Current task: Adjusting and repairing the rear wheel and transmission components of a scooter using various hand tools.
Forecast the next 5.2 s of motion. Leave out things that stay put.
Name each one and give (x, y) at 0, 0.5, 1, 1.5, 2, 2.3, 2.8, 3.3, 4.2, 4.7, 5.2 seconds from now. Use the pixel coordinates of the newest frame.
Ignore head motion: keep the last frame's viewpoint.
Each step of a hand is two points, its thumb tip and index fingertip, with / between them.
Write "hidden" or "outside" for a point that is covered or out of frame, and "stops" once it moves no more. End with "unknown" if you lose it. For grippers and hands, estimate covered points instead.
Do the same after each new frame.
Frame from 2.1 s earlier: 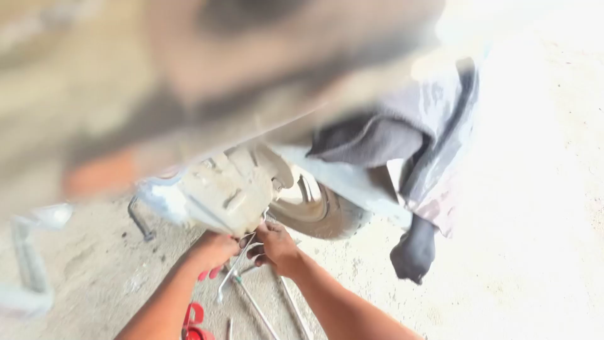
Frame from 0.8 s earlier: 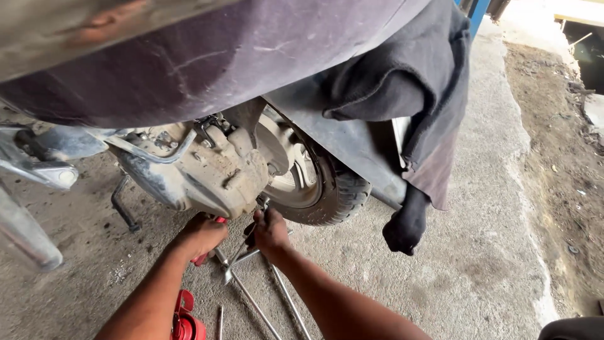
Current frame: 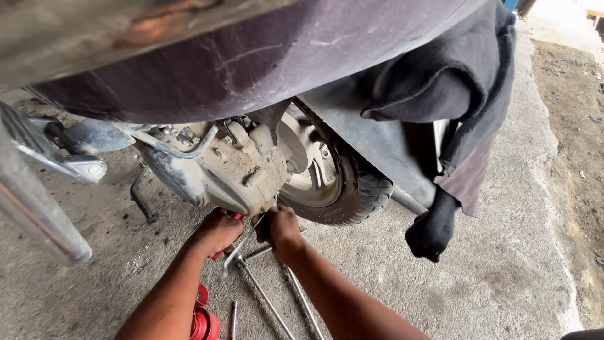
red-handled pliers: (230, 229) (239, 235) (222, 242) (246, 239) (254, 251) (250, 254) (259, 232) (260, 248) (267, 222) stops
silver ring spanner: (247, 236) (247, 243) (267, 257) (284, 267) (268, 245) (250, 225) (250, 241) (272, 225) (255, 238) (267, 225) (259, 235)
left hand: (237, 227)/(231, 234) (238, 233)/(236, 236) (228, 251)/(231, 244) (253, 250)/(247, 238) (256, 260)/(254, 260) (256, 260)/(242, 239) (248, 230)/(255, 232) (270, 261)/(271, 245) (265, 260)/(261, 256) (267, 261)/(272, 247) (275, 259)/(271, 261)
right hand: (273, 208)/(259, 211) (267, 206)/(256, 216) (279, 220)/(276, 232) (301, 227)/(295, 238) (293, 212)/(282, 219) (273, 199)/(262, 208) (272, 211)/(253, 227) (276, 207)/(267, 215) (260, 219)/(254, 232) (271, 209)/(264, 218) (258, 223)/(256, 235)

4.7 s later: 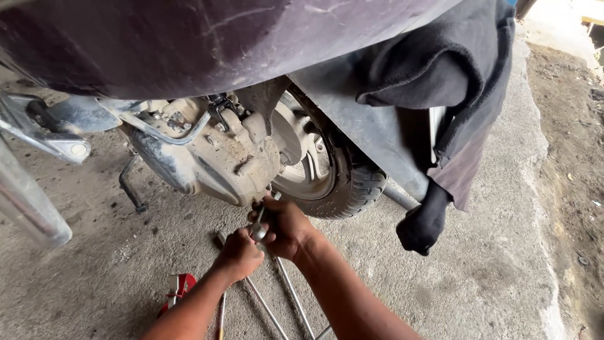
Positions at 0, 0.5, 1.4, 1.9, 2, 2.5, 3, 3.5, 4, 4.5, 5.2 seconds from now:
red-handled pliers: (262, 213) (264, 213) (242, 270) (228, 262) (226, 268) (230, 254) (231, 250) (231, 259) (252, 249) (289, 259) (315, 273)
silver ring spanner: (261, 213) (253, 222) (249, 222) (250, 215) (249, 215) (262, 233) (274, 241) (291, 272) (301, 280) (315, 281) (337, 272)
left hand: (260, 251)/(265, 237) (268, 249)/(264, 251) (255, 273)/(253, 262) (239, 262)/(236, 252) (240, 262)/(239, 251) (241, 258)/(235, 260) (235, 256)/(227, 254) (237, 261)/(236, 257) (240, 257)/(236, 258) (281, 278)/(270, 271) (245, 181)/(247, 187)
right hand: (265, 198)/(258, 206) (252, 211)/(249, 223) (245, 212)/(237, 222) (251, 203)/(248, 209) (248, 206)/(243, 216) (261, 227)/(261, 229) (263, 240)/(268, 251) (289, 279)/(288, 278) (297, 286)/(298, 290) (305, 287)/(303, 291) (326, 280)/(326, 284)

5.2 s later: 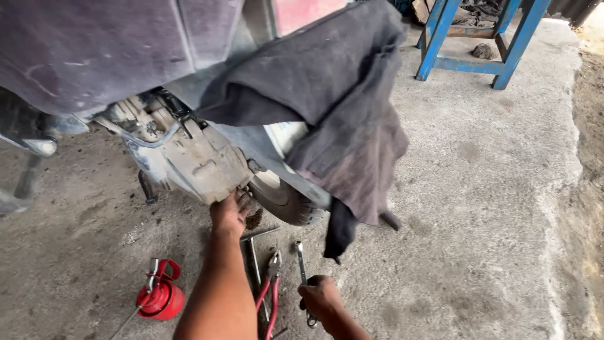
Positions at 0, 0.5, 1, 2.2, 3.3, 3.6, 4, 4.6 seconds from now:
red-handled pliers: (271, 288) (271, 288) (271, 288) (271, 288) (256, 257) (238, 231) (231, 207) (232, 204)
silver ring spanner: (305, 282) (300, 272) (303, 267) (305, 263) (321, 259) stops
left hand: (233, 183)/(237, 188) (234, 180)/(236, 180) (249, 185)/(244, 179) (240, 172)/(244, 171) (223, 173)/(216, 167) (231, 179)/(227, 171) (232, 170)/(229, 162) (236, 173)/(231, 164)
right hand: (302, 289)/(303, 294) (296, 281)/(297, 283) (302, 275)/(301, 279) (302, 273)/(303, 276) (248, 272)/(257, 268) (236, 257)/(251, 233) (230, 227)/(247, 205) (214, 228)/(239, 210)

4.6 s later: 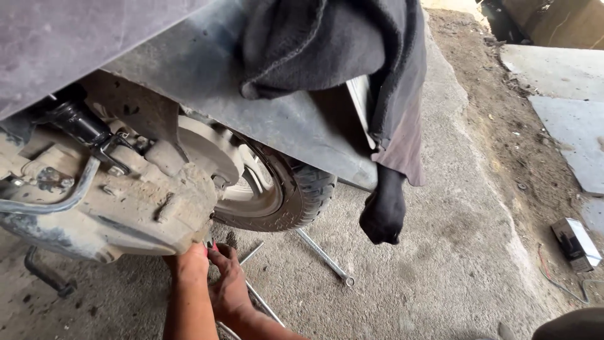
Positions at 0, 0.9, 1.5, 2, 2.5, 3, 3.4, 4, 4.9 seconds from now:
red-handled pliers: (210, 247) (206, 254) (195, 273) (177, 289) (155, 276) (185, 278) (192, 274) stops
silver ring spanner: (325, 256) (325, 256) (325, 256) (325, 256) (325, 256) (320, 296) (283, 295) (244, 289) (241, 270)
left hand: (184, 212)/(169, 205) (204, 228)/(177, 220) (186, 289)/(179, 263) (187, 307)/(181, 306) (172, 287)/(148, 312) (193, 298)/(187, 307) (206, 275)/(180, 295) (196, 304)/(197, 301) (195, 300)/(194, 304)
right hand: (191, 288)/(209, 252) (184, 287)/(206, 256) (172, 294)/(181, 273) (221, 276)/(225, 275) (329, 265)/(332, 248) (318, 294)/(316, 289) (272, 276)/(266, 286) (246, 250)/(238, 268) (239, 243)/(234, 253)

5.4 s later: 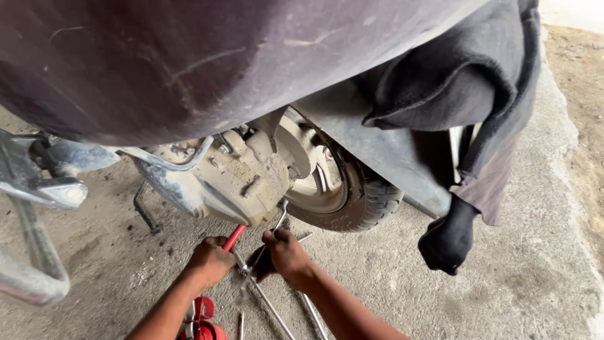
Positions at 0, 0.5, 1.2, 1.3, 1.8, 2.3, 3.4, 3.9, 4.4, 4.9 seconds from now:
red-handled pliers: (233, 238) (223, 240) (226, 249) (231, 246) (225, 245) (223, 230) (302, 257) (292, 260) (282, 243) (269, 241)
silver ring spanner: (265, 246) (264, 256) (262, 252) (279, 245) (262, 251) (285, 315) outside stops
left hand: (231, 258)/(228, 262) (233, 250)/(218, 262) (229, 271)/(226, 273) (228, 270)/(227, 272) (226, 268)/(226, 272) (221, 257)/(218, 259) (255, 197)/(261, 195) (237, 188)/(241, 184) (248, 205)/(244, 200) (270, 187)/(267, 184)
right hand: (267, 231)/(260, 244) (267, 232)/(258, 244) (264, 228)/(258, 240) (265, 237)/(262, 246) (260, 238)/(258, 252) (269, 278)/(277, 293) (293, 274)/(296, 277) (287, 288)/(288, 285) (284, 273)/(277, 265) (260, 265)/(264, 241)

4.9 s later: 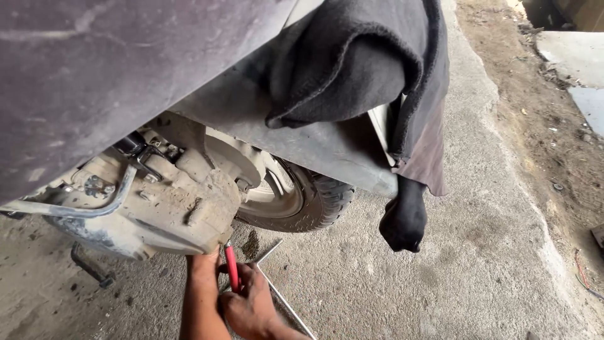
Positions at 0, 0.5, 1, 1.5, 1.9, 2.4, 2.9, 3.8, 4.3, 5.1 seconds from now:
red-handled pliers: (232, 267) (233, 266) (247, 238) (236, 246) (233, 270) (214, 279) (216, 283) (196, 275) (227, 252) (229, 267)
silver ring spanner: outside outside outside outside outside outside outside outside outside (280, 291)
left hand: (223, 206)/(220, 203) (236, 232)/(239, 230) (229, 251)/(238, 249) (205, 224)/(220, 231) (213, 238)/(229, 250) (207, 298)/(219, 307) (215, 309)/(223, 298) (201, 310)/(200, 297) (235, 273)/(227, 282) (236, 290)/(236, 291)
right hand: (227, 298)/(226, 269) (226, 284)/(219, 264) (235, 251)/(231, 252) (234, 249)/(234, 254) (227, 244)/(228, 248) (208, 246)/(213, 247) (210, 259)/(216, 261) (269, 312)/(284, 297) (285, 308)/(296, 307) (277, 224)/(270, 237)

